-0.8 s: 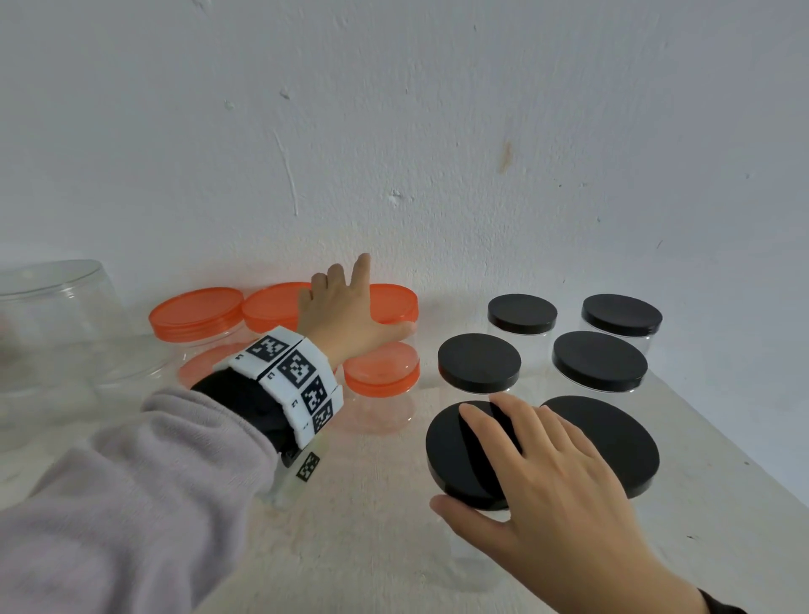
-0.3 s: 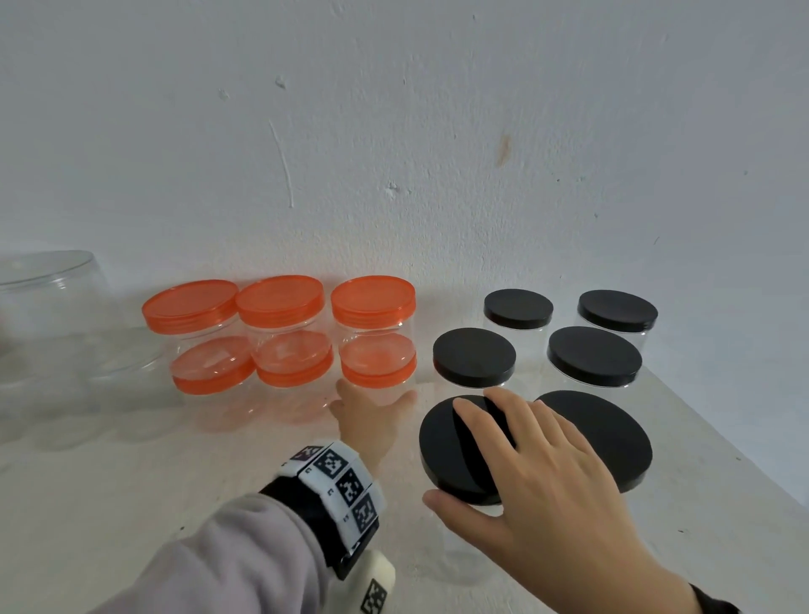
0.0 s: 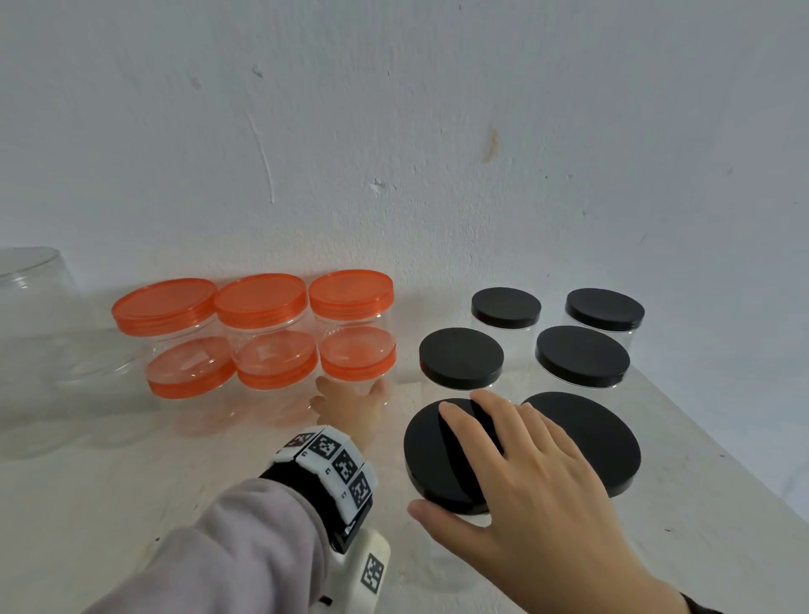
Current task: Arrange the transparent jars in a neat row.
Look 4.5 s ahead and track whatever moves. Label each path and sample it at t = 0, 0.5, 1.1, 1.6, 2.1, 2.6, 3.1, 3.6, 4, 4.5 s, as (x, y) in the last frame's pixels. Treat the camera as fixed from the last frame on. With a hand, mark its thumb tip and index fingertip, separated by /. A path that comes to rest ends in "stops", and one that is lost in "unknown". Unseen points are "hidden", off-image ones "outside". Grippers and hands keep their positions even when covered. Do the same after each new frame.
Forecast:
clear jar with black lid: (461, 377) (461, 377) (457, 367) (433, 338) (430, 334) (427, 310) stops
clear jar with black lid: (580, 379) (580, 379) (580, 379) (580, 379) (580, 379) (580, 379) (580, 379) (580, 379) (580, 379) (586, 395)
clear jar with black lid: (458, 499) (456, 501) (459, 501) (454, 496) (453, 497) (460, 500) (457, 497) (447, 375) (450, 360) (467, 361)
clear jar with black lid: (590, 452) (590, 452) (590, 452) (590, 452) (590, 452) (590, 452) (557, 497) (543, 474) (540, 461) (555, 459)
left hand: (379, 381)/(337, 383) (395, 366)/(368, 370) (477, 374)/(453, 337) (453, 326)/(426, 302) (442, 321)/(441, 289) (470, 398)/(493, 379) (473, 501)/(488, 390) (473, 364)/(428, 298) (474, 362)/(426, 291) (566, 391)/(535, 335)
right hand: (417, 506)/(453, 444) (417, 508)/(454, 450) (426, 514)/(428, 422) (427, 500)/(447, 462) (427, 505)/(447, 470) (434, 499)/(441, 390) (534, 491)/(553, 394) (530, 474)/(531, 375) (526, 462)/(516, 368) (601, 348)/(569, 301)

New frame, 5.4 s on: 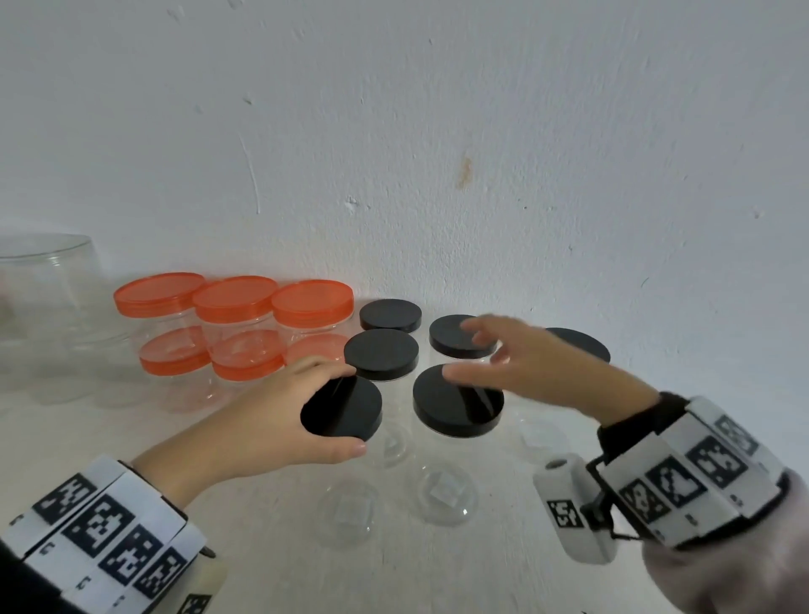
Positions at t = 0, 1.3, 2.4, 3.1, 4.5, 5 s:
clear jar with black lid: (456, 348) (443, 339) (461, 324) stops
clear jar with black lid: (576, 347) hidden (544, 374) (506, 353) (518, 323) (518, 323)
clear jar with black lid: (453, 446) (453, 446) (453, 446) (453, 446) (529, 400) (524, 400)
clear jar with black lid: (345, 458) (342, 451) (345, 455) (343, 457) (460, 393) (458, 395)
left hand: (368, 449)/(374, 360) (368, 456)/(370, 373) (365, 456)/(368, 372) (367, 454)/(369, 369) (491, 382)/(461, 326) (490, 383)/(451, 335)
right hand: (442, 366)/(452, 320) (430, 335)/(458, 310) (520, 357)/(535, 324) (490, 331)/(518, 311) (516, 382)/(530, 326) (511, 383)/(524, 325)

